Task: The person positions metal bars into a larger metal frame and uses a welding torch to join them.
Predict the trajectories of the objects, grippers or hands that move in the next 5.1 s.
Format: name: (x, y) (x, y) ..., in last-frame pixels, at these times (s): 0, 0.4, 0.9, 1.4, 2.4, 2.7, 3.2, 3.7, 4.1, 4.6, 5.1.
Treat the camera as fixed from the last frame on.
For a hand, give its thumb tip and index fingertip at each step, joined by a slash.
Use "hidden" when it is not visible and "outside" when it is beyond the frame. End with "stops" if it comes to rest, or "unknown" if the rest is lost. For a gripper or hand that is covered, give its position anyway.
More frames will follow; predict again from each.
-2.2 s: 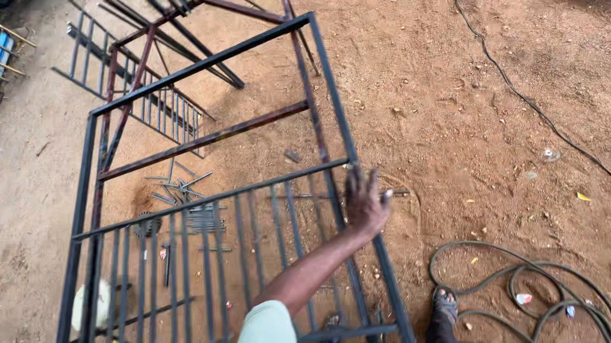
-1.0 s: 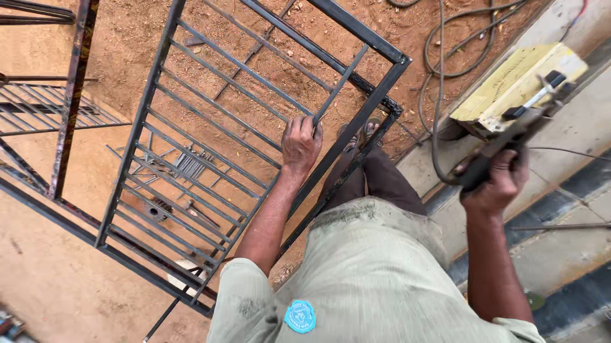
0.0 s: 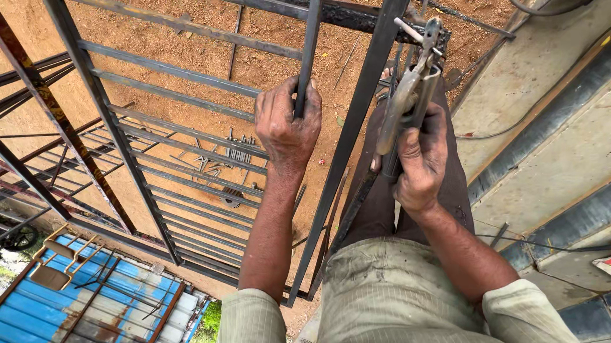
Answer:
welding electrode holder: (411, 97) (405, 118) (368, 102) (349, 75) (339, 64) (345, 61) (344, 58) (341, 58) (345, 57) (348, 58) (339, 57)
metal grille panel of parallel bars: (202, 133) (200, 136) (193, 136) (185, 131) (179, 131) stops
right hand: (411, 134)/(408, 112) (411, 148)/(400, 129) (383, 123)/(370, 107) (357, 88)/(378, 51) (344, 74)/(364, 28) (347, 75)/(367, 27) (347, 75)/(368, 28) (345, 74)/(365, 27) (347, 73)/(368, 27) (347, 75)/(365, 29) (341, 73)/(359, 25)

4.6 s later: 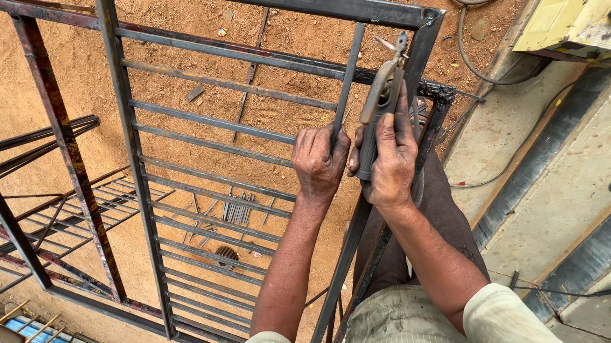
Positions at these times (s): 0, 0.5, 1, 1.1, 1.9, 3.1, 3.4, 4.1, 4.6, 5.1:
welding electrode holder: (382, 105) (374, 104) (380, 105) (378, 104) (374, 103) (373, 105) (385, 106) (373, 116) stops
metal grille panel of parallel bars: (221, 176) (222, 176) (222, 175) (222, 175) (223, 174) (223, 175) (224, 174) (236, 170) stops
right hand: (384, 117)/(393, 83) (380, 115)/(388, 81) (386, 116)/(395, 81) (383, 115)/(392, 81) (379, 116)/(390, 81) (379, 118)/(387, 84) (389, 122)/(402, 88) (374, 132)/(387, 98) (372, 135)/(383, 100) (371, 136)/(382, 101)

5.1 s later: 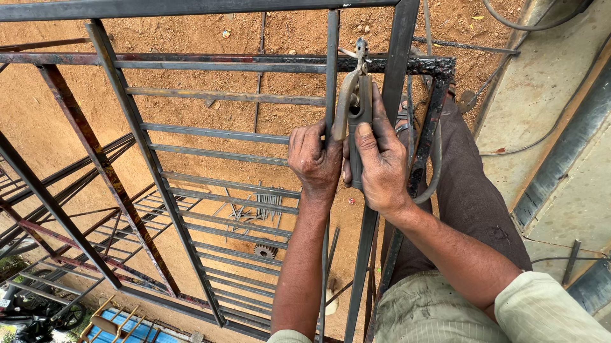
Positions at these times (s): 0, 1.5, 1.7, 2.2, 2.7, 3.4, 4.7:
welding electrode holder: (358, 110) (359, 108) (358, 109) (377, 106) (388, 99) (369, 101) (363, 98)
metal grille panel of parallel bars: (237, 179) (238, 180) (238, 180) (239, 180) (242, 177) (254, 174) (251, 173)
right hand: (361, 128)/(371, 89) (363, 126)/(372, 86) (360, 128)/(370, 88) (373, 128)/(386, 86) (393, 121)/(404, 80) (370, 133)/(385, 89) (361, 132)/(378, 89)

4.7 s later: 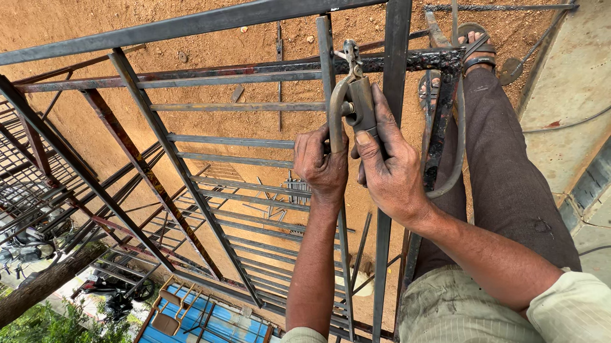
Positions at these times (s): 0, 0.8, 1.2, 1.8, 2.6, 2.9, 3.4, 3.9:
welding electrode holder: (360, 103) (355, 101) (356, 101) (366, 102) (397, 99) (558, 72) outside outside
metal grille panel of parallel bars: (258, 183) (257, 182) (257, 181) (257, 183) (254, 186) (241, 205) (262, 235) (281, 246)
left hand: (343, 129)/(331, 125) (343, 129)/(331, 127) (349, 133)/(331, 127) (342, 131)/(330, 127) (337, 125)/(329, 127) (332, 126)/(322, 127) (329, 120)/(316, 120) (335, 159)/(322, 146)
right hand: (360, 138)/(376, 92) (356, 139)/(373, 92) (355, 138)/(373, 90) (360, 137)/(380, 88) (400, 130)/(402, 92) (554, 94)/(554, 78) outside outside

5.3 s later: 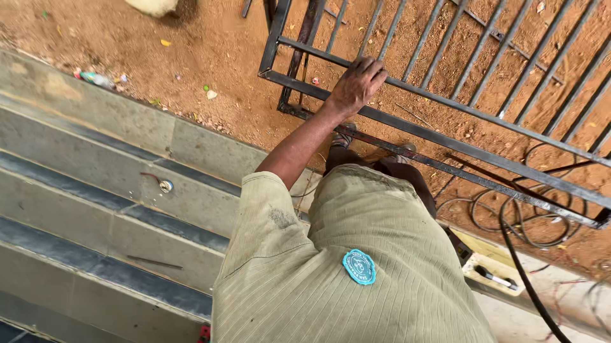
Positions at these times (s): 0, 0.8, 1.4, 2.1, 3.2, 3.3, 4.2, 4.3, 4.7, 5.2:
welding electrode holder: hidden hidden (331, 84) (322, 80) (335, 75) (335, 74) (334, 71) (333, 72) (333, 71) (334, 76)
metal grille panel of parallel bars: (477, 43) (496, 41) (440, 57) outside outside outside outside outside outside outside
left hand: (378, 78)/(384, 66) (367, 68)/(370, 61) (384, 60)/(380, 55) (390, 65)/(396, 57) (406, 79)/(394, 88) (409, 76)/(396, 86) (409, 83)/(398, 88) (407, 84)/(401, 91) (412, 81)/(401, 89) (411, 77)/(405, 79)

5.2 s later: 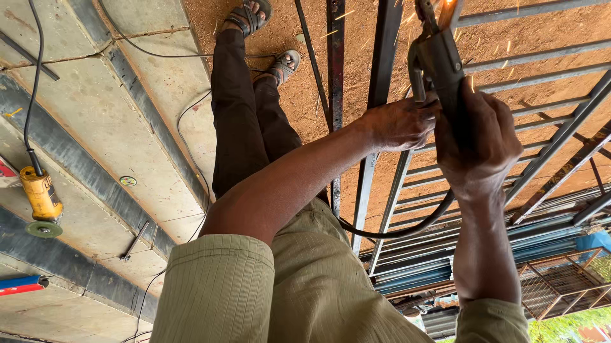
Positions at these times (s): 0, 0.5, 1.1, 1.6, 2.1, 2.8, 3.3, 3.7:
welding electrode holder: (441, 71) (449, 81) (533, 91) (443, 82) (444, 67) (447, 65) stops
metal grille panel of parallel bars: (527, 122) (531, 123) (480, 131) (523, 122) stops
left hand: (420, 132)/(414, 125) (419, 137)/(404, 125) (399, 129)/(394, 127) (422, 137)/(403, 123) (426, 139)/(414, 118) (427, 139)/(428, 115) (414, 134)/(405, 132) (419, 140)/(406, 130)
right hand: (449, 105)/(463, 83) (450, 122)/(478, 97) (506, 130)/(549, 114) (444, 119)/(473, 94) (441, 105)/(469, 80) (441, 101)/(470, 78) (443, 99)/(464, 75) (445, 104)/(472, 77)

